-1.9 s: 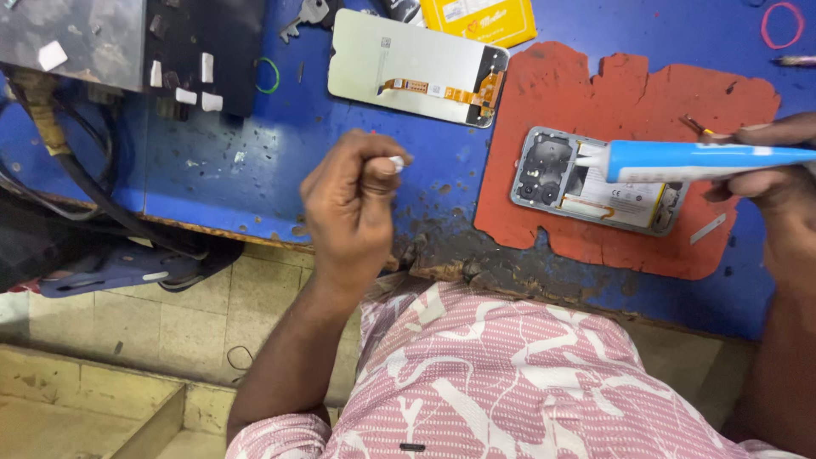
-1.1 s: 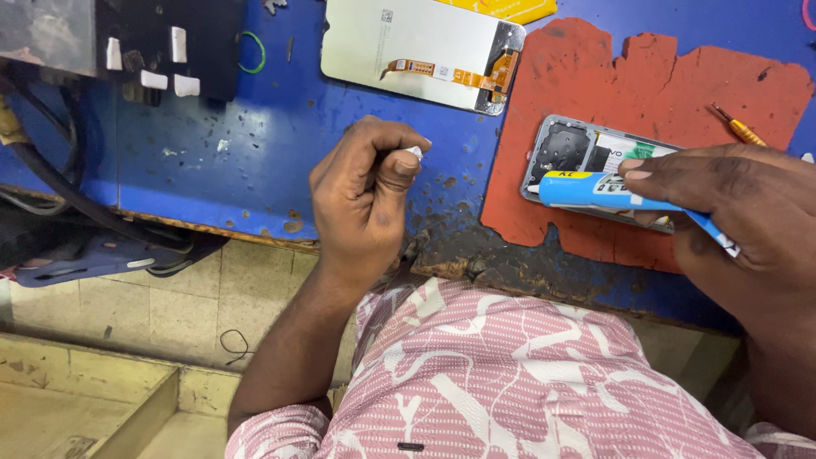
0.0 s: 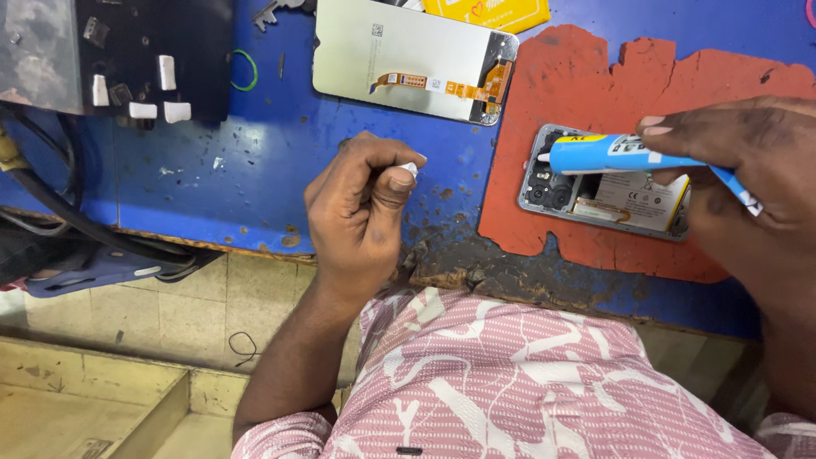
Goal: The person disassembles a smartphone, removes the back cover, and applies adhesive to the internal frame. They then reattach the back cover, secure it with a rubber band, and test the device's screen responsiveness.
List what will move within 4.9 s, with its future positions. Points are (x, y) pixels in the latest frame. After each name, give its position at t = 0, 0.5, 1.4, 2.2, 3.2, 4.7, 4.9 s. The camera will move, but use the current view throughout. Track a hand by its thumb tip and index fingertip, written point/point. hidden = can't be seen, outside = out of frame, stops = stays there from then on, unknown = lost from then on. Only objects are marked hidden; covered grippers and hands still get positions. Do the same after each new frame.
blue and white glue tube: (637, 153) (647, 129) (695, 125) (737, 141) (785, 162) (783, 225) (774, 235)
small white glue cap: (408, 170) (408, 172) (405, 165) (408, 158) (400, 151) (406, 145) (406, 143)
left hand: (411, 166)/(413, 166) (414, 167)/(414, 163) (409, 163)/(409, 159) (412, 153)/(407, 155) (409, 143)/(394, 150) (415, 138)/(395, 147) (415, 136)/(394, 145)
right hand: (693, 161)/(658, 131) (720, 138)/(676, 104) (743, 115)/(727, 101) (781, 131)/(772, 124) outside outside outside/(811, 218)

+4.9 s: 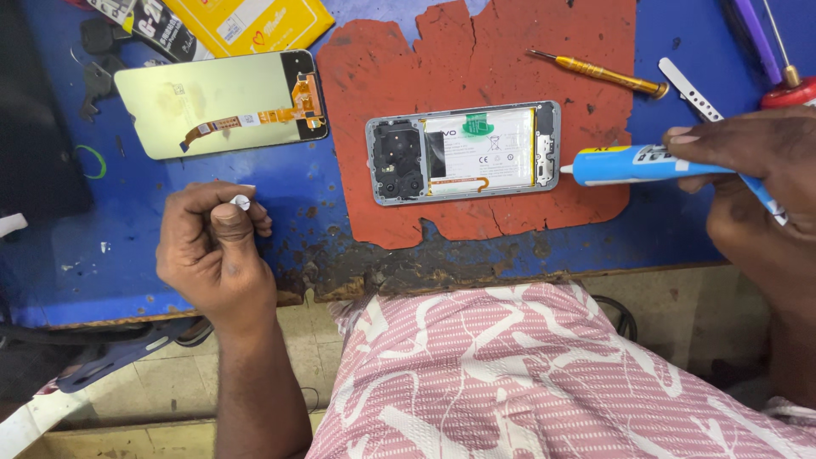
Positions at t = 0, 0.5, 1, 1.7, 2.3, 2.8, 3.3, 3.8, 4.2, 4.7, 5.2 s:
blue and white glue tube: (659, 162) (645, 180) (607, 181) (547, 187) (500, 192) (464, 197) (433, 201) (409, 171) (395, 121) (488, 99) (585, 118)
small white glue cap: (240, 203) (238, 201) (234, 207) (231, 214) (232, 222) (236, 226) (239, 231) (242, 233) (313, 249) (343, 248) (386, 192)
left hand: (230, 200)/(240, 204) (227, 198)/(240, 203) (224, 206)/(240, 205) (219, 212)/(239, 213) (218, 224)/(240, 218) (221, 227)/(238, 217) (228, 232)/(239, 221) (238, 231)/(238, 221) (316, 250)/(303, 237) (354, 249)/(335, 238) (380, 218)/(372, 197)
right hand: (728, 167)/(681, 136) (711, 200)/(668, 158) (673, 195)/(623, 158) (599, 192)/(559, 165) (553, 194)/(506, 170) (518, 198)/(462, 176) (484, 194)/(435, 174) (466, 174)/(409, 149) (448, 103)/(398, 92) (544, 100)/(506, 72) (612, 117)/(617, 94)

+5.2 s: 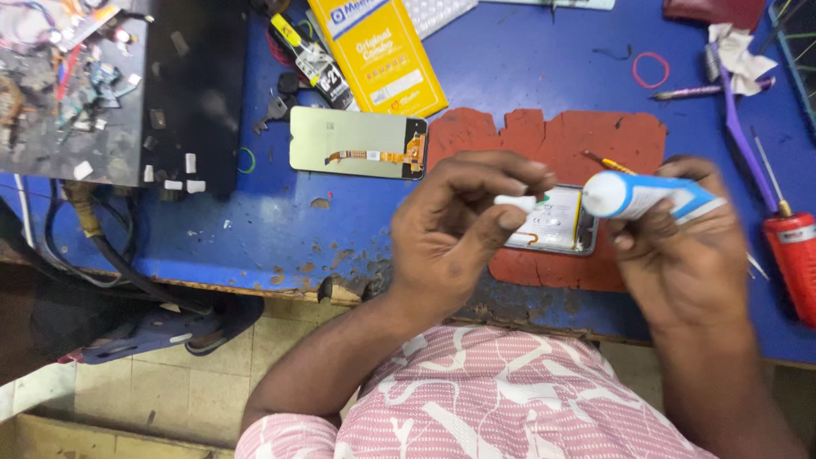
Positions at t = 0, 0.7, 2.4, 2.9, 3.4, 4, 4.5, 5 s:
blue and white glue tube: (644, 198) (664, 217) (468, 105) (455, 101) (430, 146) stops
small white glue cap: (515, 203) (579, 207) (526, 110) (532, 108) (527, 145) stops
phone back cover, iridescent blue with grey inside: hidden hidden hidden hidden outside (564, 89) (607, 84) (607, 92)
left hand: (518, 214)/(514, 200) (583, 217)/(576, 202) (475, 116)/(504, 68) (479, 113)/(493, 65) (446, 52)/(439, 13) (444, 74)/(431, 65) (394, 49)/(354, 47) (482, 135)/(478, 142)
right hand: (665, 200)/(669, 186) (658, 212)/(657, 183) (680, 40)/(684, 23) unknown

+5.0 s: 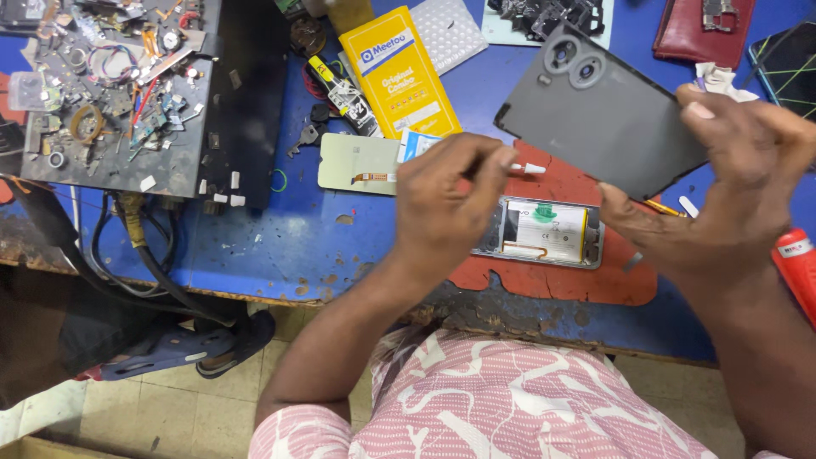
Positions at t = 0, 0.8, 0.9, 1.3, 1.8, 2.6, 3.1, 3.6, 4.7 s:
phone back cover, iridescent blue with grey inside: (603, 115) (591, 155) (583, 169) (616, 343) (759, 183) (538, 229) stops
left hand: (496, 150)/(493, 157) (500, 163)/(497, 126) (507, 171)/(507, 145) (492, 311)/(474, 305) (483, 222)/(481, 177) (438, 229)/(443, 206) (456, 248)/(463, 230) (445, 260)/(461, 240) (474, 265)/(487, 230)
right hand: (619, 175)/(706, 110) (586, 230)/(702, 171) (576, 252)/(690, 179) (669, 323)/(632, 271) (787, 267)/(711, 193) (565, 273)/(534, 240) (563, 275)/(529, 242) (566, 279)/(530, 246) (553, 278)/(533, 248)

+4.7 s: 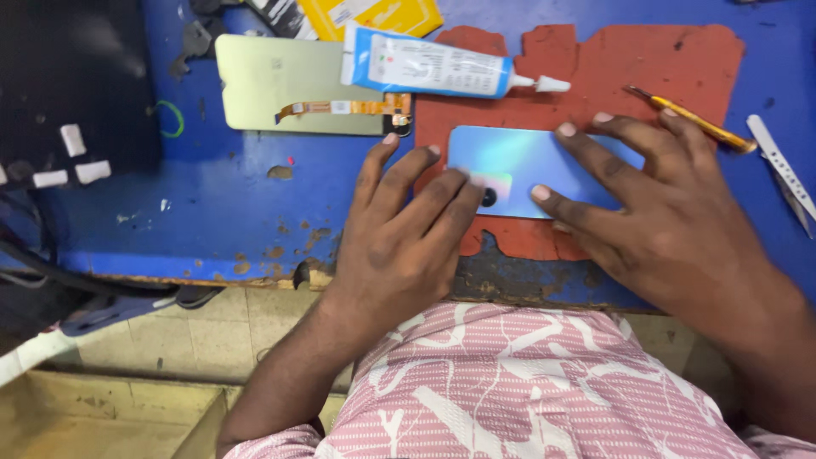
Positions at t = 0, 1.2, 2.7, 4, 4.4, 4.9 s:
left hand: (459, 228)/(476, 182) (580, 227)/(640, 139) (586, 237)/(644, 145) (584, 233)/(624, 157) (580, 229)/(618, 155) (578, 228)/(617, 157)
right hand: (565, 235)/(541, 198) (652, 220)/(665, 208) (641, 228)/(679, 193) (648, 239)/(685, 200) (661, 233)/(694, 208) (638, 235)/(635, 210)

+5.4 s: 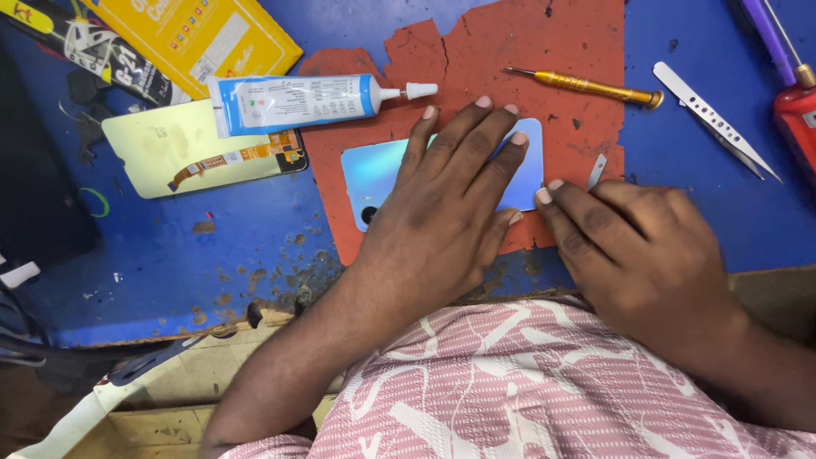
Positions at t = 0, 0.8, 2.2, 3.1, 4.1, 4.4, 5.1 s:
phone back cover, iridescent blue with grey inside: (444, 175) (445, 178) (438, 189) (464, 184) (448, 190) stops
left hand: (510, 220)/(519, 142) (513, 218)/(516, 130) (354, 229)/(347, 171) (334, 139)/(316, 113) (353, 170)/(340, 155) (345, 164)/(329, 143) (371, 199)/(372, 167)
right hand: (564, 236)/(548, 197) (545, 227)/(542, 195) (487, 244)/(471, 218) (482, 238)/(478, 217) (483, 244)/(483, 219) stops

